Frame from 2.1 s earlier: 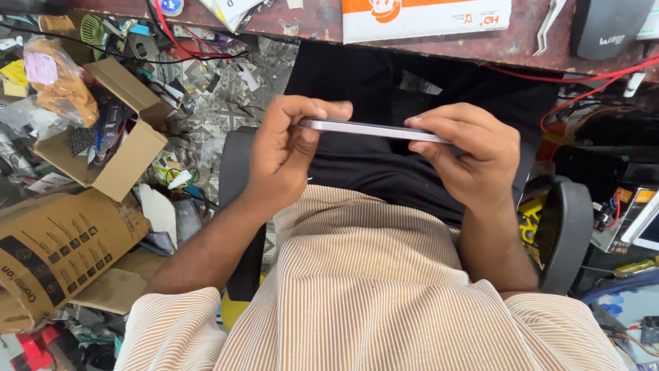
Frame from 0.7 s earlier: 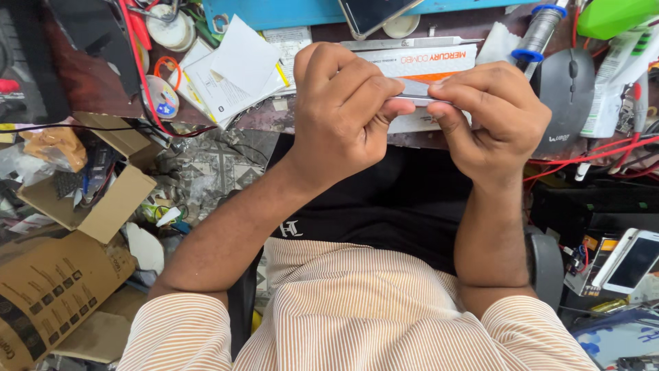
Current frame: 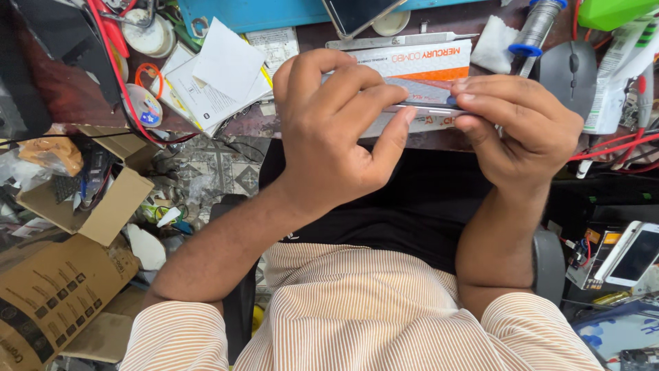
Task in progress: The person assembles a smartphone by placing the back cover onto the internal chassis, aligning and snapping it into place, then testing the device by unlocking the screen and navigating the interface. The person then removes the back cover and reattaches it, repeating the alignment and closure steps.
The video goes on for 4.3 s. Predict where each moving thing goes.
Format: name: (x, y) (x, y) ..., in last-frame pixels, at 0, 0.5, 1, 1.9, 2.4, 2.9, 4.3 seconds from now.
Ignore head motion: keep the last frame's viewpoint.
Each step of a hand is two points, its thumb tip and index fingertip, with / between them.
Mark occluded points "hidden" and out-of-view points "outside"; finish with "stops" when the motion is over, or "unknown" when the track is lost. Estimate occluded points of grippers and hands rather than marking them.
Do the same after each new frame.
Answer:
lavender smartphone without back cover: (412, 97) (424, 102) (428, 97) (435, 113) (424, 117) (403, 101) (462, 194)
left hand: (410, 115)/(398, 96) (420, 120)/(409, 97) (426, 116)/(433, 103) (431, 128)/(438, 117) (417, 132)/(415, 108) (394, 122)/(387, 100) (462, 242)/(455, 208)
right hand: (450, 109)/(466, 92) (452, 117)/(470, 92) (450, 129)/(474, 99) (456, 129)/(477, 114) (460, 118)/(477, 108) (417, 107)/(435, 96) (453, 196)/(495, 164)

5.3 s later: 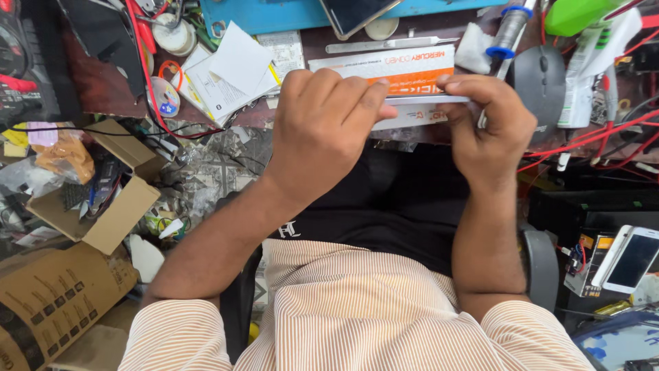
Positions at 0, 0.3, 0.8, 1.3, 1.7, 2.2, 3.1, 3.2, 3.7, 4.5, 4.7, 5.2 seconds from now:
lavender smartphone without back cover: (404, 96) (388, 98) (364, 95) (342, 93) (356, 89) (436, 153) (416, 143) (418, 142) (456, 78) (458, 110) (466, 113) (422, 109)
left hand: (395, 114)/(384, 90) (391, 108)/(379, 96) (348, 114)/(336, 97) (325, 111)/(318, 89) (331, 101)/(320, 72) (428, 181)/(424, 142) (394, 185)/(399, 154) (383, 166)/(388, 135) (390, 107)/(390, 89) (380, 63)/(367, 8) (394, 63)/outside (384, 138)/(399, 79)
right hand: (442, 95)/(449, 84) (393, 106)/(411, 90) (384, 105)/(392, 92) (357, 98)/(365, 86) (409, 93)/(416, 76) (463, 182)/(464, 128) (459, 185)/(462, 146) (473, 173)/(473, 136) (555, 71)/(523, 39) (487, 130)/(417, 97) (499, 131)/(426, 93) (424, 129)/(442, 71)

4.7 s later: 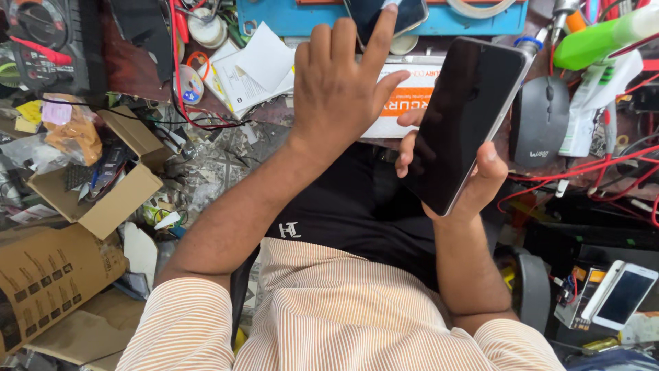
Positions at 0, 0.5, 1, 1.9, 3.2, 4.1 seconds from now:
lavender smartphone without back cover: (465, 124) (423, 116) (285, 70) (285, 65) (289, 54) (296, 54)
left hand: (402, 73)/(389, 7) (384, 138)/(405, 87) (228, 85)/(303, 63) (238, 69)/(302, 47) (242, 55)/(303, 34) (242, 49)/(309, 31)
right hand: (494, 142)/(429, 102) (423, 135)/(445, 84) (381, 8)/(378, 58) (360, 9)/outside outside outside

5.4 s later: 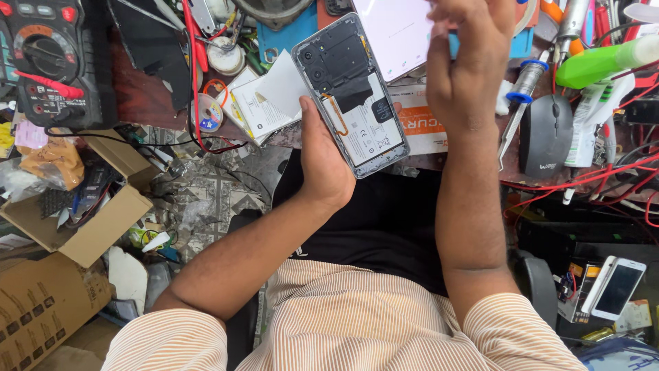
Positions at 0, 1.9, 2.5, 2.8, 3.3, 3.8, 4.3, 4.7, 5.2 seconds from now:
lavender smartphone without back cover: (351, 96) (353, 96) (351, 96) (349, 97) (372, 139) (414, 132) (421, 128) (426, 128) (413, 128)
left hand: (302, 97)/(363, 77) (298, 101)/(353, 80) (296, 108)/(355, 86) (289, 128)/(356, 96) (444, 233)/(406, 146) (446, 214)/(494, 169) (432, 193)/(485, 155) (428, 188)/(480, 153) (439, 149)/(434, 101)

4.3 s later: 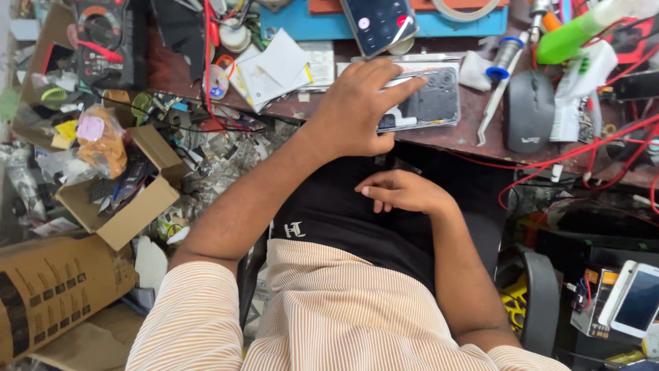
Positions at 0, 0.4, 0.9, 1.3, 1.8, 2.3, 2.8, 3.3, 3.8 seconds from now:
black smartphone in clear case: (376, 14) (376, 14) (376, 14) (376, 14) outside outside (388, 62) (306, 56) (320, 54)
left hand: (385, 129)/(423, 79) (380, 123)/(415, 73) (372, 64)/(361, 15) outside (363, 90)/(362, 71) (341, 102)/(341, 85) (320, 68)/(329, 33) (298, 44)/outside (307, 64)/outside
right hand: (365, 190)/(358, 191) (350, 166)/(358, 167) (355, 126)/(364, 128) outside (351, 29)/outside (356, 52)/(401, 15) (346, 117)/(401, 102) (323, 137)/(363, 99) (379, 107)/(423, 75)

